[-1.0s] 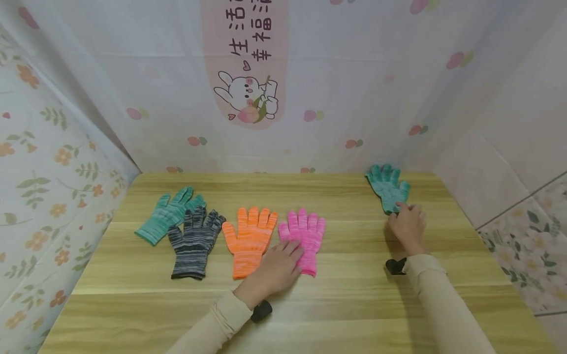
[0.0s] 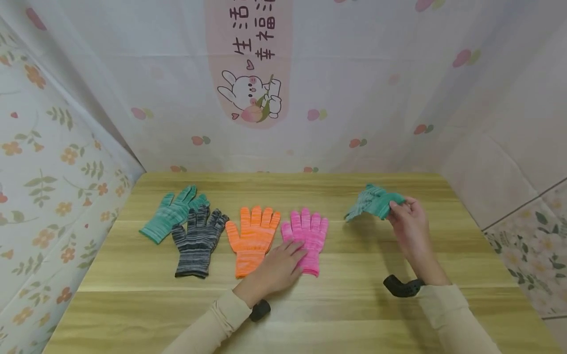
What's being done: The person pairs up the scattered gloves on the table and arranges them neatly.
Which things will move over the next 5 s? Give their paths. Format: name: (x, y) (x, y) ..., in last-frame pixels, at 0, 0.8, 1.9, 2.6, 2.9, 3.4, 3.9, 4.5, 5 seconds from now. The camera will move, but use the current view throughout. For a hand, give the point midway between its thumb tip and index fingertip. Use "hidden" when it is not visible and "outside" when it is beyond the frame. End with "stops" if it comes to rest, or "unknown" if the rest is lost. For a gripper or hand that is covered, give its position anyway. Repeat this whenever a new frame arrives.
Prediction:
teal knit glove: (374, 203) (362, 240) stops
teal knit glove: (172, 213) (172, 213) (172, 213) (172, 213) (175, 212) (173, 210) (173, 191) (286, 180) (373, 195)
left hand: (308, 261) (361, 277) (343, 255) (184, 215) (159, 231) (157, 236) (151, 193) (280, 161) (363, 193)
right hand: (396, 205) (379, 264) (364, 280) (363, 281) (363, 282) (364, 282) (363, 281) (355, 280) (356, 277)

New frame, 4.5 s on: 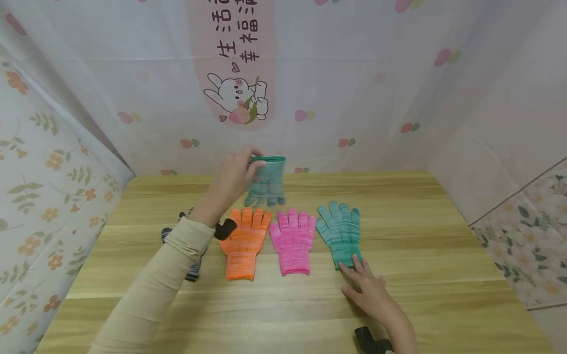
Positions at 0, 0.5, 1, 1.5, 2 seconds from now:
teal knit glove: (267, 181) (354, 194) (344, 230) stops
left hand: (266, 161) (349, 192) (348, 259) (348, 255) (344, 265)
right hand: (345, 278) (346, 276) (347, 280) (347, 277) (358, 274)

